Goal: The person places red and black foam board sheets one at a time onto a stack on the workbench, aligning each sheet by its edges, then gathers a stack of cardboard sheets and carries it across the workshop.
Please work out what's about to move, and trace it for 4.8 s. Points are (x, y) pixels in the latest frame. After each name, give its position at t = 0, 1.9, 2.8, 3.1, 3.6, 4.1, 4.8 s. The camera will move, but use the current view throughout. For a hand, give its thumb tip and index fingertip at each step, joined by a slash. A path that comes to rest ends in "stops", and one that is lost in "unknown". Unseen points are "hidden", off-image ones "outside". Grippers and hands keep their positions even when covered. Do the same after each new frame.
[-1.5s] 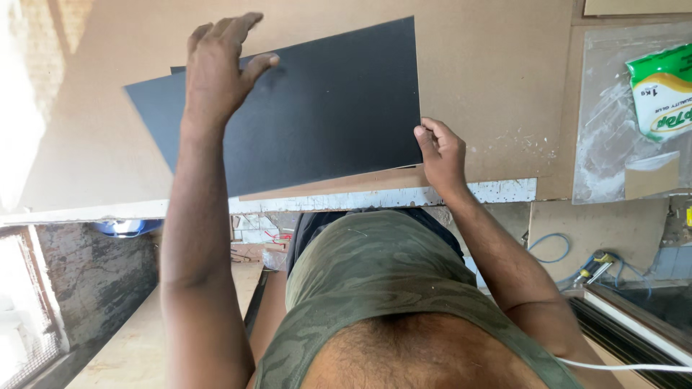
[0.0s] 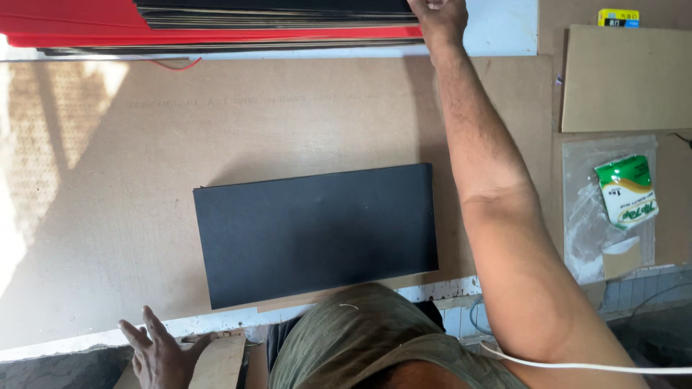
black foam board sheet: hidden (405, 223) (378, 270) (326, 250) (319, 226) (321, 232) (317, 227)
left hand: (212, 333)/(135, 310) (349, 246)/(334, 214) (299, 268)/(285, 242) (324, 225)/(309, 180) (222, 302)/(208, 293) (225, 305)/(206, 287) (222, 353)/(166, 338)

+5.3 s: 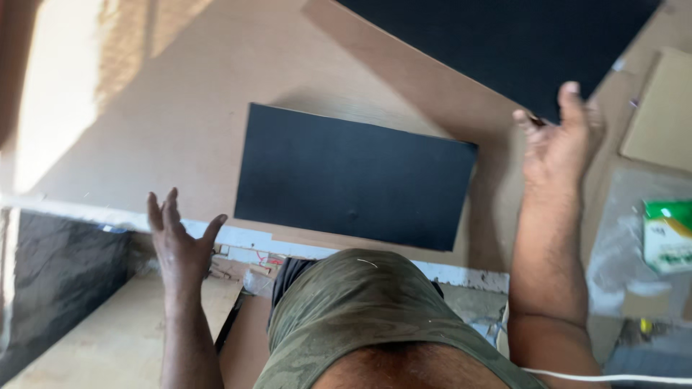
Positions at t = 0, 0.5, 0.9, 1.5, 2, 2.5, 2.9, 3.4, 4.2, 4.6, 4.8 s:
black foam board sheet: (508, 38) (422, 216) (380, 187) (536, 243) (453, 234) (404, 199) (414, 213) stops
black foam board sheet: hidden hidden hidden hidden hidden hidden hidden hidden (445, 115) (408, 208) (387, 175)
left hand: (225, 220)/(172, 191) (220, 176)/(231, 155) (171, 174)/(201, 167) (283, 190)/(203, 160) (257, 183)/(254, 179) (262, 233)/(245, 200) (266, 244)/(242, 211) (253, 288)/(198, 259) (294, 193)/(260, 159) (198, 194)/(186, 169) (192, 197)/(185, 177)
right hand: (580, 91)/(579, 76) (589, 248)/(591, 212) (590, 251)/(650, 221) (594, 265)/(623, 250) (556, 251)/(554, 249) (452, 263)/(473, 256) (468, 258)/(493, 238) unknown

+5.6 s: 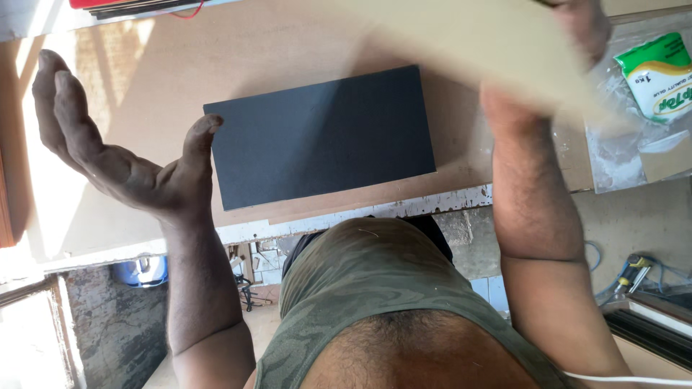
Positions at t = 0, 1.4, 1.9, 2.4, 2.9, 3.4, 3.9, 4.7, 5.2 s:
black foam board sheet: (476, 49) (316, 151) (316, 159) (316, 159) (316, 159) (316, 159) hidden hidden hidden
black foam board sheet: hidden hidden hidden hidden (393, 53) (236, 111) (331, 141) (317, 150) (317, 166)
left hand: (222, 123)/(90, 84) (246, 217)/(220, 201) (264, 263)/(192, 242) (273, 285)/(209, 284) (268, 135)/(251, 117) (127, 85)/(142, 62) (296, 109)/(278, 59) (239, 224)/(214, 206) (286, 300)/(229, 292)
right hand: outside (419, 189)/(442, 183) outside outside (440, 66)/(431, 55) (454, 140)/(465, 112) (437, 159)/(457, 133) (432, 189)/(446, 163) unknown

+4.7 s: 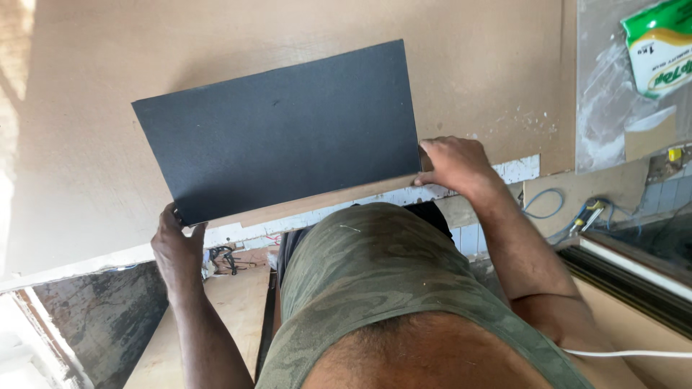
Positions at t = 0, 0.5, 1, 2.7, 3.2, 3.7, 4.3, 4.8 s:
black foam board sheet: (283, 132) (285, 146) (285, 146) hidden hidden hidden hidden hidden
black foam board sheet: hidden hidden hidden hidden hidden hidden (410, 56) (162, 119)
left hand: (205, 222)/(173, 206) (267, 284)/(206, 283) (272, 295)/(224, 306) (209, 216)/(182, 198) (254, 275)/(191, 271) (276, 295)/(222, 309) (187, 183)/(153, 164) (19, 122)/(36, 79)

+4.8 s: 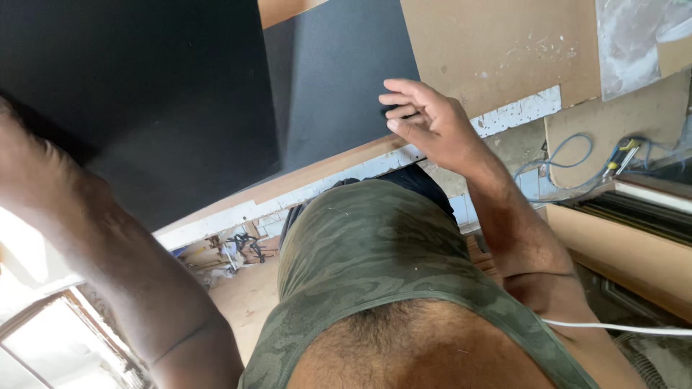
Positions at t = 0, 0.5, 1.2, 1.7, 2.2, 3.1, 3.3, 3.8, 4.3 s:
black foam board sheet: (141, 92) (305, 100) (282, 101) (288, 106) (288, 106) (288, 106) (288, 106) (288, 106) hidden
black foam board sheet: hidden hidden hidden hidden outside outside outside (261, 71) (289, 98)
left hand: outside/(5, 63) (252, 38)/outside (216, 201)/(194, 190) (271, 231)/(201, 230) (303, 264)/(252, 284) (276, 237)/(220, 252) (239, 188)/(192, 192) (152, 180)/(132, 168) (223, 198)/(198, 181)
right hand: (397, 119)/(396, 80) (440, 131)/(462, 96) (411, 129)/(424, 110) outside outside outside outside (450, 84)/(438, 85) (420, 129)/(435, 114)

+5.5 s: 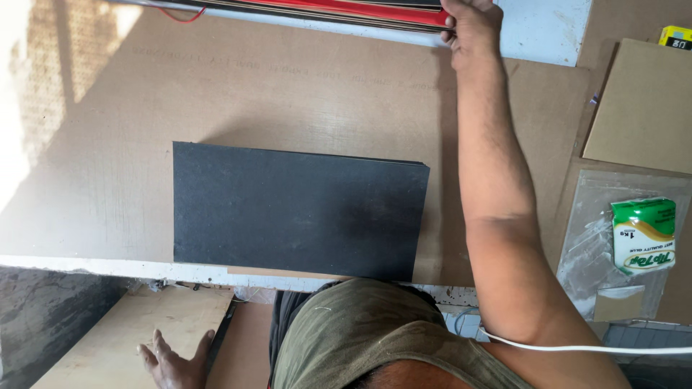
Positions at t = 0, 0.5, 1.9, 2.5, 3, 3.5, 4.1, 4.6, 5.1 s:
black foam board sheet: hidden (340, 148) (297, 202) (298, 210) (298, 210) (298, 210) hidden hidden hidden
black foam board sheet: hidden hidden hidden hidden hidden (446, 68) (302, 194) (305, 195) (299, 207)
left hand: (212, 331)/(155, 328) (202, 239)/(126, 217) (185, 266)/(174, 251) (205, 284)/(158, 259) (225, 335)/(179, 332) (171, 275)/(126, 264) (183, 255)/(145, 230) (191, 264)/(165, 231) (219, 325)/(153, 315)
right hand: outside (591, 182)/(613, 151) (392, 286)/(417, 283) (432, 159)/(452, 156) unknown

